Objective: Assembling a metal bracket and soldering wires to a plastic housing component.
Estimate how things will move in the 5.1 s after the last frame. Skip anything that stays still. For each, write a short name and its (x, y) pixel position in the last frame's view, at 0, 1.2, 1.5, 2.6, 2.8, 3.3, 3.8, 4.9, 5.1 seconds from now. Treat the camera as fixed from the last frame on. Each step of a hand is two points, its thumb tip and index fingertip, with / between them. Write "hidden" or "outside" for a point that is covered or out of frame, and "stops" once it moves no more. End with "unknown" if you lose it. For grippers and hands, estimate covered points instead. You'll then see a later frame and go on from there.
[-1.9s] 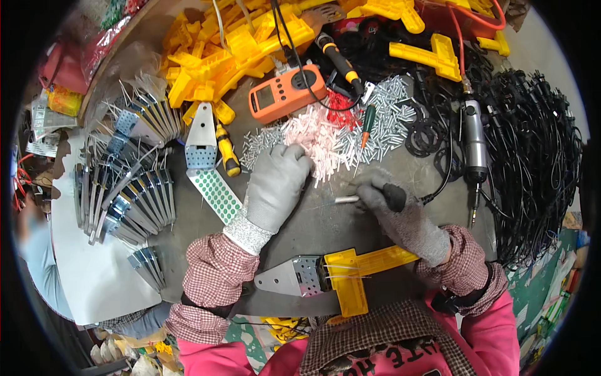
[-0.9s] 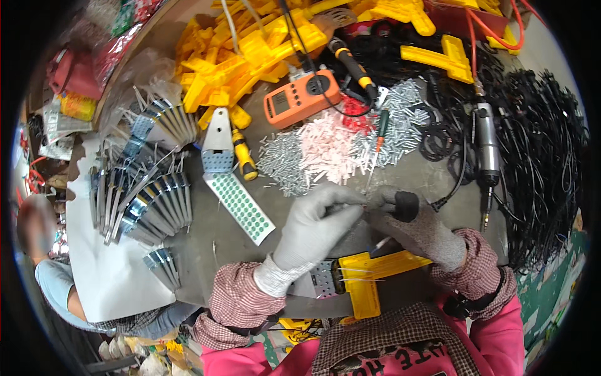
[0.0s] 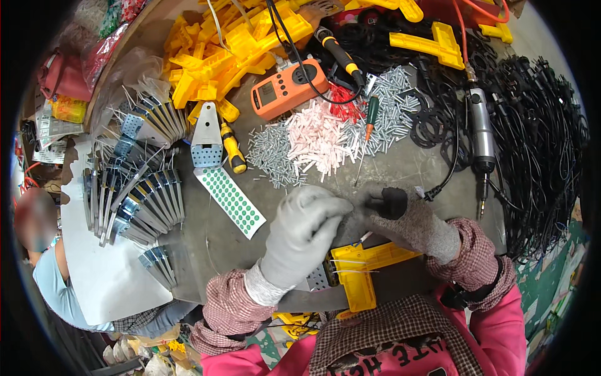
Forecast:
black power cord: (433, 193) (438, 193) (439, 192) (439, 195) (443, 196) (450, 193) (448, 191) (434, 211) (434, 210)
white insulating sleeve: hidden hidden (356, 218) (391, 225) (397, 226) hidden hidden hidden hidden
short red wire: hidden hidden hidden hidden hidden (371, 220) (362, 207) (357, 225) (356, 232)
left hand: (333, 215)/(338, 208) (358, 221)/(362, 206) (321, 193)/(324, 184) (325, 112)/(335, 104) (328, 108)/(338, 98) (347, 250)/(368, 241) (350, 212)/(352, 210) (349, 242)/(348, 229) (348, 239)/(341, 215)
right hand: (360, 216)/(354, 211) (373, 223)/(360, 208) (368, 210)/(356, 206) (366, 205)/(358, 191) (374, 198)/(360, 198) (377, 187)/(368, 187) (375, 211)/(371, 200) (359, 227)/(365, 227) (362, 218)/(360, 216)

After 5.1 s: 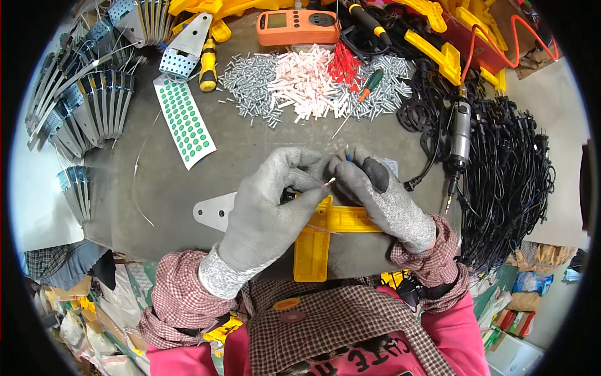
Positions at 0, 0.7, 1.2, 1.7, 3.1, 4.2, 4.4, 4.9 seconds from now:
yellow plastic housing with metal bracket: (317, 226) (317, 226) (317, 226) (317, 226) (317, 226) (344, 220) (335, 225) (343, 221)
black power cord: (412, 183) (409, 182) (410, 183) (412, 183) (416, 182) (427, 173) (422, 186) (427, 183)
short red wire: (325, 185) (325, 186) (312, 199) (312, 199) (319, 190) (327, 188) (326, 162) (326, 162)
left hand: (314, 192)/(313, 162) (313, 195)/(316, 178) (306, 208)/(315, 183) (323, 209)/(324, 173) (308, 190)/(327, 161) (316, 232)/(326, 222) stops
right hand: (335, 172)/(326, 174) (330, 192)/(328, 183) (331, 203)/(325, 189) (337, 204)/(334, 198) (334, 196)/(332, 185) (384, 220)/(370, 200) (352, 231)/(346, 213) (377, 202)/(362, 188)

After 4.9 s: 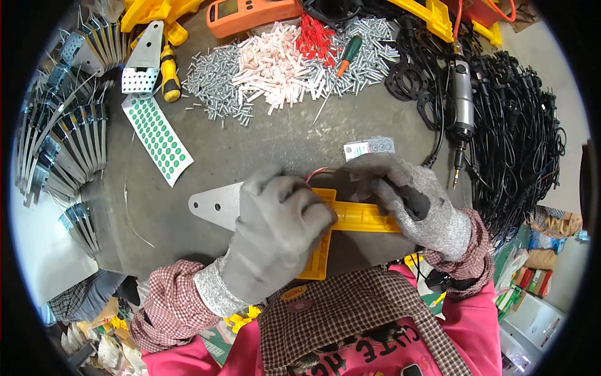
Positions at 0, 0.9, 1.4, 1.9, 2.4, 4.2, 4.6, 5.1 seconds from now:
yellow plastic housing with metal bracket: (337, 218) (321, 202) stops
black power cord: (430, 161) (422, 155) (426, 157) (417, 157) (415, 158) stops
black and yellow soldering iron: outside outside outside outside outside (406, 37) (370, 39) (368, 39)
thin solder wire: (127, 209) (127, 209) (127, 209) (127, 209) (127, 209) (215, 184) (295, 132) (301, 139)
sheet of green stickers: (158, 139) (158, 139) (158, 139) (158, 139) (158, 139) (156, 130) (182, 107) (184, 108)
left hand: (310, 226)/(321, 215) (318, 195)/(316, 165) (310, 204)/(311, 192) (311, 202)/(315, 179) (307, 202)/(326, 183) (197, 196)/(201, 180) (275, 134)/(303, 118) (279, 132)/(309, 106)
right hand: (375, 189)/(357, 174) (341, 189)/(330, 175) (344, 196)/(329, 176) (340, 197)/(321, 175) (332, 194)/(318, 170) outside/(398, 8) (374, 0)/(359, 17) (369, 4)/(355, 14)

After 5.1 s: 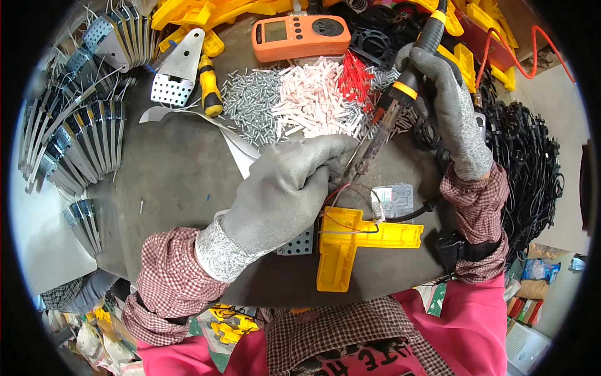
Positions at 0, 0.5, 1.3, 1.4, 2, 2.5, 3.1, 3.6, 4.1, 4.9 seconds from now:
yellow plastic housing with metal bracket: (340, 235) (340, 235) (340, 235) (340, 235) (340, 235) (340, 235) (340, 235) (340, 235) (354, 240) (316, 217)
white insulating sleeve: (382, 214) (382, 214) hidden hidden hidden hidden hidden (371, 217) (322, 177) (322, 177)
short red wire: (335, 194) (335, 194) (335, 194) (335, 194) (335, 194) (335, 194) (347, 205) (355, 214) (308, 196) (308, 196)
black and yellow soldering iron: (405, 90) (448, 89) (412, 120) (413, 119) (482, 67) (361, 35) (387, 43) stops
thin solder wire: (338, 182) hidden hidden hidden (183, 210) (195, 227) stops
green and orange screwdriver: (383, 105) (383, 105) (383, 105) (383, 105) (383, 105) (383, 105) (383, 105) (383, 105) (383, 105) (392, 118)
sheet of green stickers: (218, 130) (219, 125) (246, 125) (246, 125) (246, 125) (199, 97) (176, 131) stops
left hand: (315, 170)/(345, 149) (290, 195)/(322, 150) (329, 228)/(364, 192) (332, 228)/(367, 193) (325, 241)/(336, 215) (301, 160)/(280, 158) (388, 225)/(385, 212) (328, 228)/(341, 215) (333, 238)/(344, 230) (308, 253)/(312, 227)
right hand: (413, 57)/(396, 63) (462, 56)/(436, 63) (420, 79)/(403, 92) (422, 79)/(404, 92) (505, 72)/(486, 57) (376, 36)/(367, 6) (409, 221)/(396, 189) (379, 221)/(368, 223) (358, 210)/(343, 188) (413, 125)/(404, 115)

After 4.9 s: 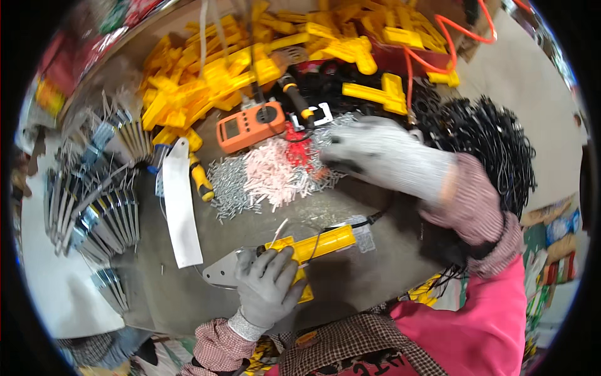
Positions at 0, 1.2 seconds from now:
green and orange screwdriver: (326, 167) (333, 240)
left hand: (297, 285)/(294, 264) (315, 279)/(306, 255)
right hand: (344, 167)/(335, 161) (314, 258)/(309, 238)

